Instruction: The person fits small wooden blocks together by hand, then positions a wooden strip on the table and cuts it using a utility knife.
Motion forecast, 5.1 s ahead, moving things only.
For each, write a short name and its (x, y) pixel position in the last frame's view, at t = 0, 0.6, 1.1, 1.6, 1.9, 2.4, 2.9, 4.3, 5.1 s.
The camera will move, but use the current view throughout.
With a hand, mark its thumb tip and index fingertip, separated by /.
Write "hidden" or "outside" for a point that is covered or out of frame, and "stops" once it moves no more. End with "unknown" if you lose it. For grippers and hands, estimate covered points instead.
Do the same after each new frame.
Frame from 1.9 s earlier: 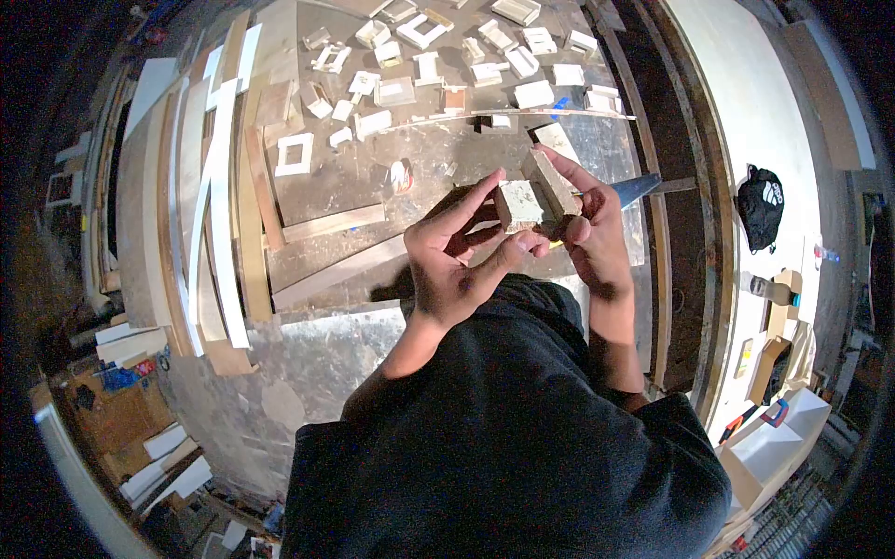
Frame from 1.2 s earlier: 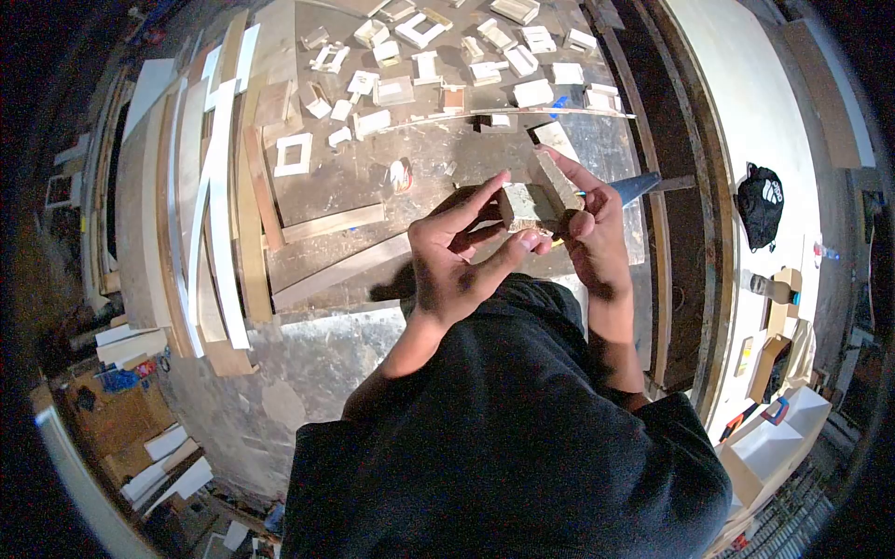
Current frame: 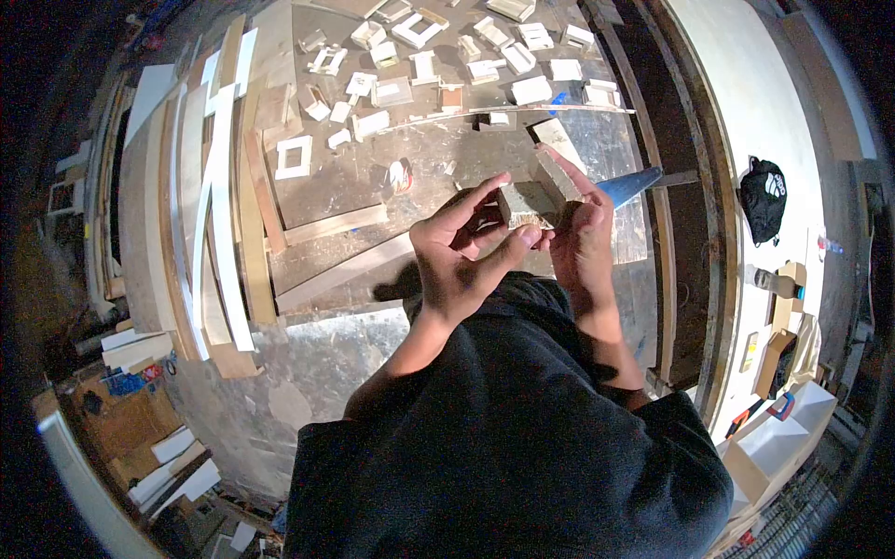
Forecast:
small square wooden block: (526, 204) (424, 227) (347, 247) (352, 238) (341, 240) stops
rectangular white-faced wooden block: (557, 179) (518, 197) (480, 177) (466, 179) (466, 179) (469, 178) (459, 206) (459, 212) (468, 191)
long white-faced wooden strip: (369, 261) (369, 261) (369, 261) (341, 261) (349, 264) (345, 262) (351, 264) (368, 277) (352, 273)
left hand: (527, 231)/(508, 181) (427, 238)/(411, 207) (350, 250)/(336, 238) (345, 250)/(335, 226) (330, 253)/(318, 227) (376, 264)/(382, 239) (378, 269)/(381, 247) (359, 285)/(380, 262) (356, 257)/(380, 279)
right hand: (592, 208)/(545, 153) (508, 216)/(522, 179) (473, 194)/(498, 178) (404, 247)/(398, 224) (427, 258)/(428, 233) (468, 187)/(475, 190) (464, 221)/(451, 211) (445, 232)/(444, 213) (413, 223)/(411, 226)

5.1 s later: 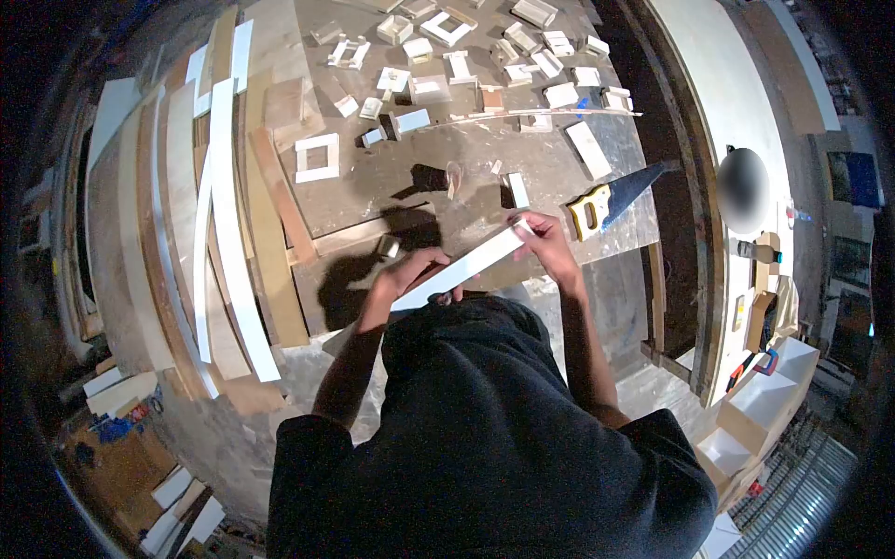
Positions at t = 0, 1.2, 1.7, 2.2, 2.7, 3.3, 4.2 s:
long white-faced wooden strip: (447, 277) (444, 260) (439, 259) (438, 258) (459, 254) (517, 247) (574, 259)
shorter reddish strip with a white face: (281, 193) (274, 191) (261, 214) (257, 223) stops
hand saw with yellow handle: (614, 200) (614, 200) (614, 200) (614, 200) (614, 200) (619, 194) (684, 234)
left hand: (448, 259)/(471, 280) (298, 226)/(279, 231) (264, 241)/(267, 244) (271, 244)/(270, 236) (518, 260)/(519, 228) (565, 235)/(553, 203) (624, 259)/(621, 228)
right hand: (521, 221)/(513, 224) (546, 225)/(539, 236) (531, 239)/(533, 243) (541, 230)/(533, 239) (560, 228)/(553, 242) (582, 214)/(596, 203) (701, 242)/(697, 242)

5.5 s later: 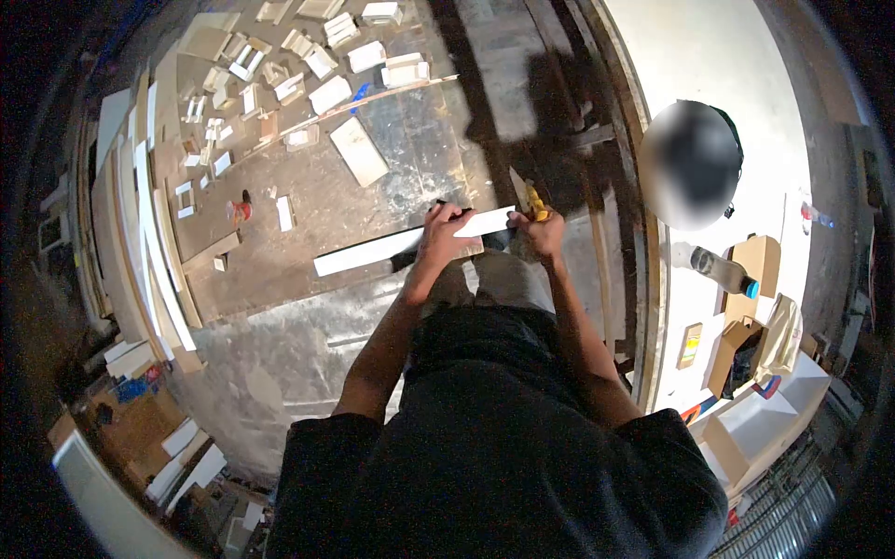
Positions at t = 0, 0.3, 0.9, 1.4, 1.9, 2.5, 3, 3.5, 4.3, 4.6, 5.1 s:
hand saw with yellow handle: (529, 196) (527, 202) (561, 205) (505, 240) (495, 245) (487, 246) (476, 248) (495, 240) (492, 232) (500, 245) (494, 231)
left hand: (476, 244)/(473, 212) (477, 221)/(468, 194) (462, 202)/(458, 173) (454, 203)/(441, 175) (464, 196)/(450, 164) (454, 193)/(445, 164) (450, 190)/(443, 163) (454, 197)/(444, 165) (448, 185)/(442, 160) (452, 195)/(444, 164) (452, 199)/(445, 170)
right hand: (516, 215)/(524, 214) (515, 214)/(523, 213) (564, 216)/(557, 232) (518, 284)/(519, 300) (500, 289)/(505, 307) (479, 297)/(494, 309) (471, 304)/(479, 309) (485, 294)/(510, 293) (484, 277)/(505, 275) (498, 302)/(521, 296) (491, 285)/(510, 289)

